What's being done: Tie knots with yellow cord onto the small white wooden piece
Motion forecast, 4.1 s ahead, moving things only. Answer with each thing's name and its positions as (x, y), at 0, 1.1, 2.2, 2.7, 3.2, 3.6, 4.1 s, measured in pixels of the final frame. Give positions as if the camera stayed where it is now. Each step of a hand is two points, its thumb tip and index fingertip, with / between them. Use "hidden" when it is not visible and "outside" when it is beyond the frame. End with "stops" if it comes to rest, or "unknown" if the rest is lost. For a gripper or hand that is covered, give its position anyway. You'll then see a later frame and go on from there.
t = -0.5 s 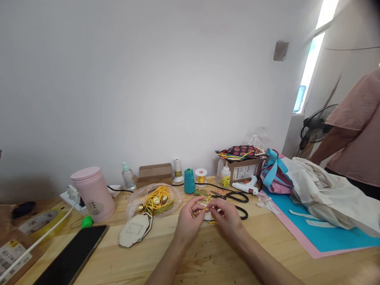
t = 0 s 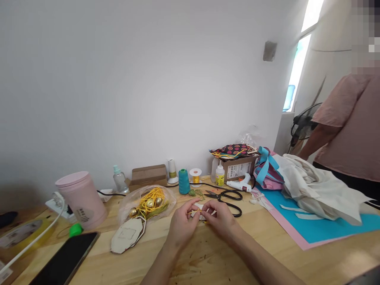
left hand: (200, 210)/(201, 199) (201, 209)/(200, 199) (203, 211)/(201, 214) stops

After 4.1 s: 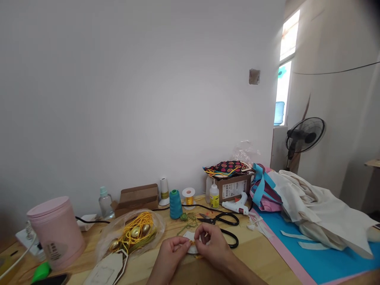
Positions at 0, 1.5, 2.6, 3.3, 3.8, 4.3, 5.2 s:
left hand: (192, 241)/(193, 245) (193, 244)/(191, 242) (193, 240)/(197, 238) (191, 239)/(194, 236) (198, 244)/(203, 244) (192, 240)/(196, 243) (192, 244)/(193, 237)
right hand: (199, 242)/(196, 241) (192, 238)/(193, 246) (200, 227)/(199, 233) (199, 228)/(199, 232) (201, 227)/(202, 234) (195, 233)/(192, 228) (193, 237)/(192, 244)

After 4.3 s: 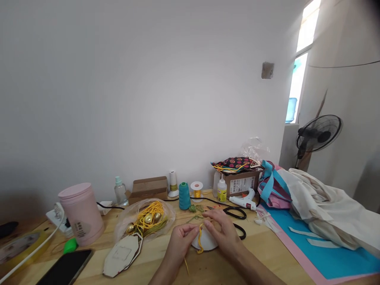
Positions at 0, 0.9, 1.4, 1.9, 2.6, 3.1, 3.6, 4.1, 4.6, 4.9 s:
yellow cord: (200, 232) (200, 232) (203, 228) (204, 228) (204, 234) (205, 231) (205, 241) (204, 234) (206, 234) (203, 231)
left hand: (202, 227)/(205, 230) (202, 230)/(202, 225) (206, 229)/(206, 228) (203, 227)/(205, 225) (204, 229)/(207, 230) (206, 232)/(209, 228) (205, 234)/(209, 240) (204, 232)/(206, 231) (205, 232)/(208, 231) (202, 230)/(206, 228)
right hand: (205, 221)/(201, 216) (203, 225)/(201, 231) (207, 222)/(207, 231) (205, 219)/(206, 228) (208, 222)/(206, 231) (209, 223)/(208, 229) (207, 228)/(208, 236) (208, 221)/(209, 231) (211, 214)/(211, 224) (210, 223)/(203, 222)

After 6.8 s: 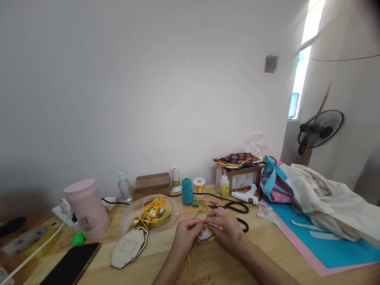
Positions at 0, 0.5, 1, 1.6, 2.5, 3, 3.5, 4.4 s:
left hand: (206, 221)/(207, 226) (205, 222)/(204, 221) (205, 223)/(202, 215) (207, 224)/(206, 221) (206, 222)/(205, 222) (208, 224)/(207, 225) (207, 225)/(207, 225) (205, 221)/(208, 219)
right hand: (208, 224)/(201, 223) (208, 226)/(202, 225) (208, 222)/(205, 225) (208, 220)/(212, 228) (212, 215)/(210, 218) (209, 222)/(206, 227) (210, 217)/(208, 224) (210, 218)/(208, 224)

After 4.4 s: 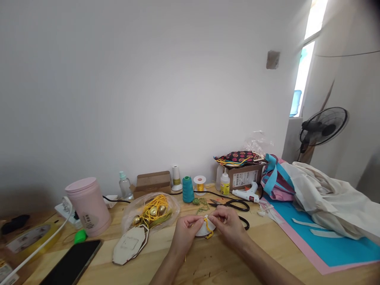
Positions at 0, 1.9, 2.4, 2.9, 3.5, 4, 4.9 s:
left hand: (205, 219)/(208, 217) (205, 219)/(203, 218) (207, 220)/(206, 221) (208, 221)/(210, 221) (206, 220)/(206, 224) (206, 218)/(206, 225) (206, 220)/(205, 219)
right hand: (210, 215)/(209, 222) (227, 195)/(225, 197) (209, 219)/(204, 218) (212, 214)/(213, 225) (206, 220)/(202, 220) (208, 225)/(202, 219) (208, 223)/(205, 221)

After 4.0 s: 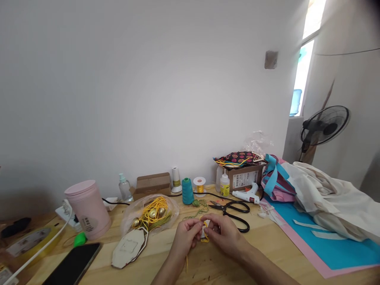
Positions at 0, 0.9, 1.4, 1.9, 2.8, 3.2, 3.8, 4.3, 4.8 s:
left hand: (205, 221)/(206, 228) (205, 222)/(204, 222) (204, 223)/(200, 217) (203, 221)/(197, 208) (205, 222)/(199, 208) (206, 225)/(204, 215) (207, 225)/(208, 224) (207, 222)/(210, 226) (207, 224)/(208, 221)
right hand: (207, 228)/(201, 221) (208, 226)/(205, 224) (208, 225)/(207, 225) (207, 225)/(202, 226) (209, 224)/(204, 223) (210, 224)/(209, 227) (215, 209)/(214, 214) (215, 208)/(216, 212) (217, 205)/(217, 209)

